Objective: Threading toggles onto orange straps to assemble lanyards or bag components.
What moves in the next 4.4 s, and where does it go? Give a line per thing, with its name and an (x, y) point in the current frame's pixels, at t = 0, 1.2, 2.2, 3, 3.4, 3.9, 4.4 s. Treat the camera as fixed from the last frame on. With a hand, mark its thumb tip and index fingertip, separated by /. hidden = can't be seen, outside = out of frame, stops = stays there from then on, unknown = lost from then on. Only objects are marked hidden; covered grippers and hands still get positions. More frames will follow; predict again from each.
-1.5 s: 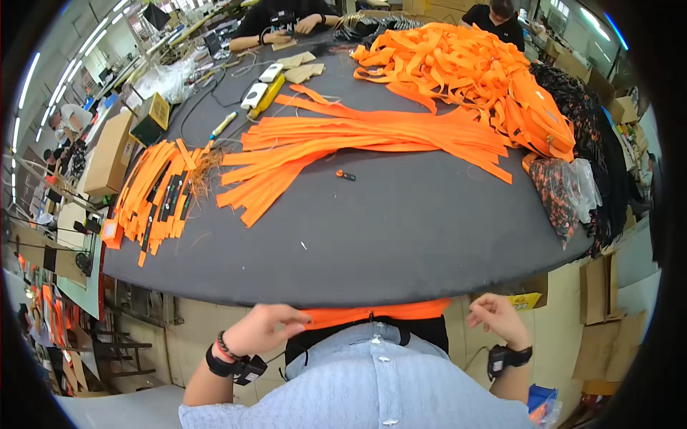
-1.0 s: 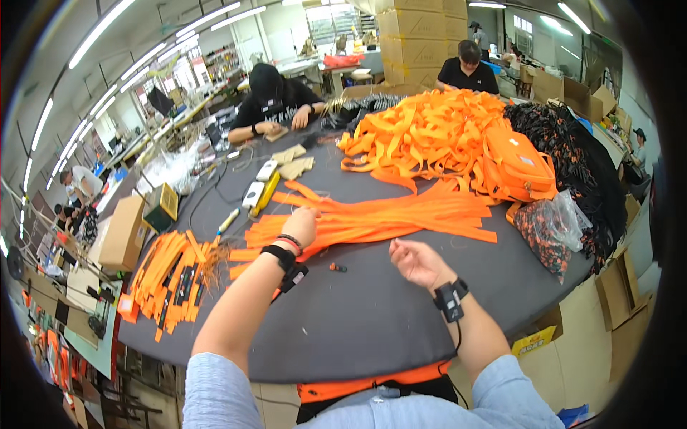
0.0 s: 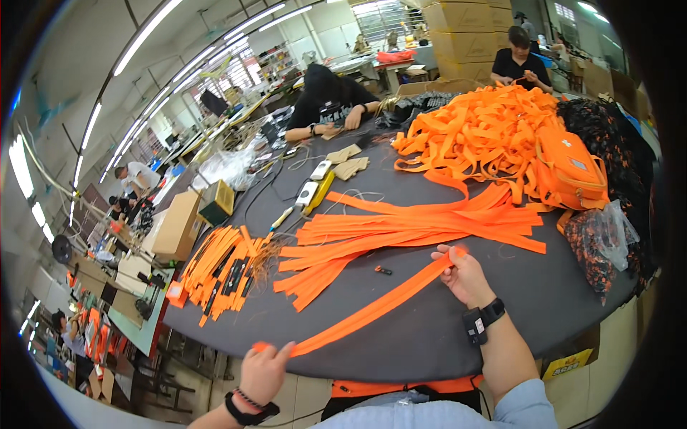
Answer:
long orange zipper strip: (365, 315) (363, 375) (371, 374) (375, 370) (382, 367) (382, 370) (397, 356)
bunch of loose orange threads: (265, 261) (265, 261) (270, 252) (265, 254) (270, 274) (256, 331) hidden
left hand: (282, 360)/(292, 345) (327, 274)/(325, 266) (276, 271)/(277, 270) (287, 271)/(277, 250) (285, 290)/(283, 277) (267, 337)/(262, 342) (260, 405)/(264, 409)
right hand: (452, 247)/(440, 250) (404, 296)/(403, 301) (410, 291)/(407, 293) (409, 289)/(409, 293) (413, 289)/(412, 293) (412, 286)/(410, 290) (420, 274)/(418, 278)

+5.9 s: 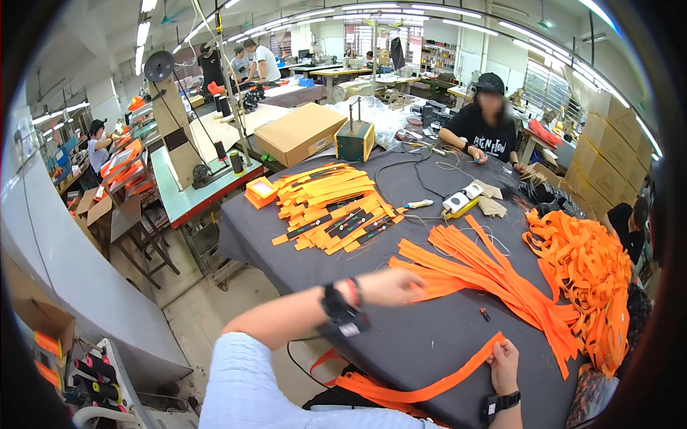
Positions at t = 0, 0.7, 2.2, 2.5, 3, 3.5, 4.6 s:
long orange zipper strip: (421, 395) (434, 381) (424, 377) (428, 372) (434, 372) stops
black zipper slider with pull tab: (485, 314) (485, 314) hidden (487, 322) (482, 344) (487, 337) (487, 339)
left hand: (420, 297)/(422, 289) (482, 338)/(480, 342) (479, 311)/(479, 316) (480, 313)/(480, 314) (478, 338)/(479, 335) stops
right hand: (496, 343)/(492, 342) (490, 341)/(488, 342) (478, 312)/(480, 308) (491, 318)/(492, 317) (487, 342)/(486, 336) (489, 343)/(492, 337) (489, 344)/(492, 337)

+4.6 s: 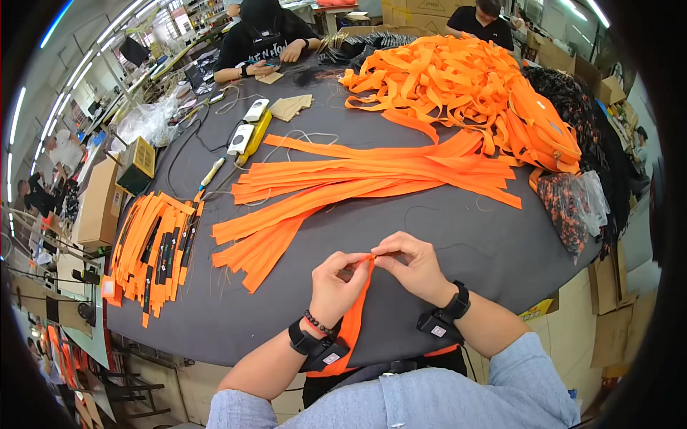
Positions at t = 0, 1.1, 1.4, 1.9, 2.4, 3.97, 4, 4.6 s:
long orange zipper strip: (349, 335) (349, 339) (350, 341) (353, 335) (376, 339) stops
black zipper slider with pull tab: (372, 257) (372, 268) (371, 266) (369, 264) hidden (376, 280) stops
left hand: (367, 264)/(367, 256) (360, 266)/(361, 260) (357, 267)/(358, 263) (357, 261)/(361, 257) (347, 255)/(356, 249) (367, 270)/(374, 263) stops
right hand: (380, 260)/(376, 252) (377, 262)/(371, 256) (378, 261)/(375, 238) (377, 260)/(369, 258) (421, 239)/(413, 242) (384, 269)/(378, 257) stops

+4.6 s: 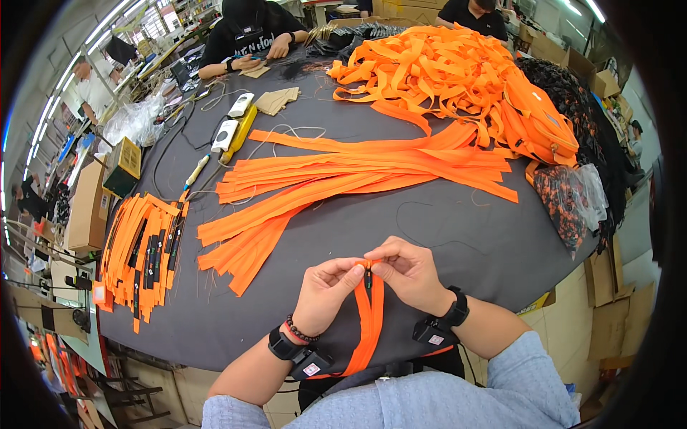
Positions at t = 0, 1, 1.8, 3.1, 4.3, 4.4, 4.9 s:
long orange zipper strip: (367, 343) (361, 347) (362, 349) (356, 339) (350, 340) stops
right hand: (375, 268)/(368, 258) (373, 271)/(365, 252) (375, 265)/(373, 268) (374, 254)/(368, 249) (376, 263)/(372, 254) stops

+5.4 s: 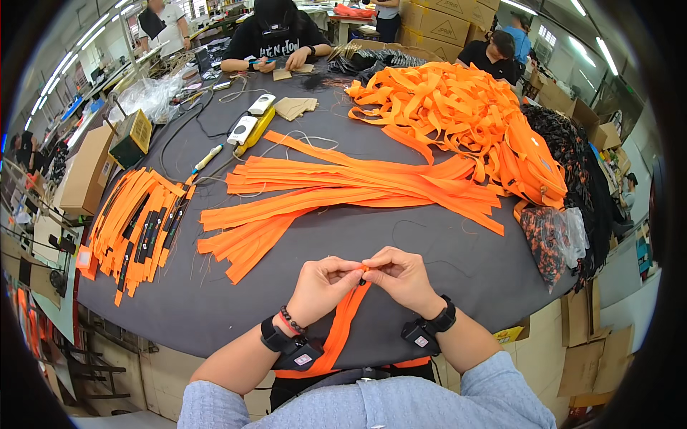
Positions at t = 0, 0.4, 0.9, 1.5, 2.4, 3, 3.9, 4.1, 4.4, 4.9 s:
long orange zipper strip: (335, 341) (336, 341) (349, 342) (349, 345) (348, 341) (351, 342) (345, 341) (346, 341) (346, 342) (350, 319)
black zipper slider with pull tab: (362, 279) (361, 272) (357, 273) (360, 280) (363, 279) (364, 280) (361, 277) (359, 281) (363, 286) (369, 296)
left hand: (359, 275)/(362, 268) (352, 266)/(361, 262) (346, 261)/(357, 261) (353, 271)/(362, 268) (355, 272)/(364, 266) (357, 274)/(365, 268) (353, 269)/(358, 265) (354, 272)/(357, 268) (362, 284)/(363, 284) (363, 279)/(369, 288)
right hand: (369, 275)/(365, 265) (370, 270)/(364, 260) (378, 264)/(371, 266) (371, 275)/(369, 274) (374, 273)/(368, 259) (372, 273)/(367, 263) (371, 268)/(365, 261) (369, 271)/(365, 267) (374, 263)/(370, 266) (372, 254)/(366, 263)

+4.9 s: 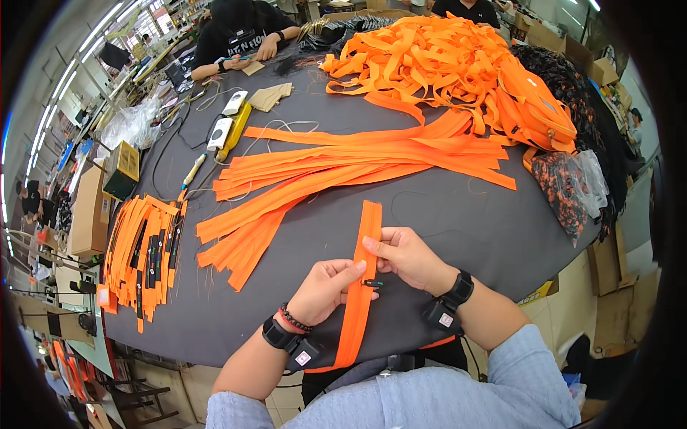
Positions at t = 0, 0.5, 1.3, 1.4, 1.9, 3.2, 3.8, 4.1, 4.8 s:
long orange zipper strip: (356, 311) (351, 305) (307, 309) (312, 307) (343, 323) (359, 319) (363, 317) (359, 322) (354, 326)
black zipper slider with pull tab: (372, 283) (354, 273) (246, 383) hidden hidden hidden hidden hidden hidden
left hand: (363, 267)/(372, 275) (339, 254)/(351, 250) (227, 385)/(236, 374) (243, 386)/(256, 376) (343, 256)/(351, 248) (361, 244)/(361, 241) (366, 243)/(366, 240) (363, 246)/(363, 243) (356, 249)/(357, 248)
right hand: (369, 237)/(365, 247) (366, 259)/(344, 259) (375, 249)/(375, 240) (371, 240)/(371, 226) (356, 238)/(358, 228) (555, 182)/(555, 171) (555, 176)/(553, 163) (554, 178)/(554, 165) (554, 186)/(557, 171)

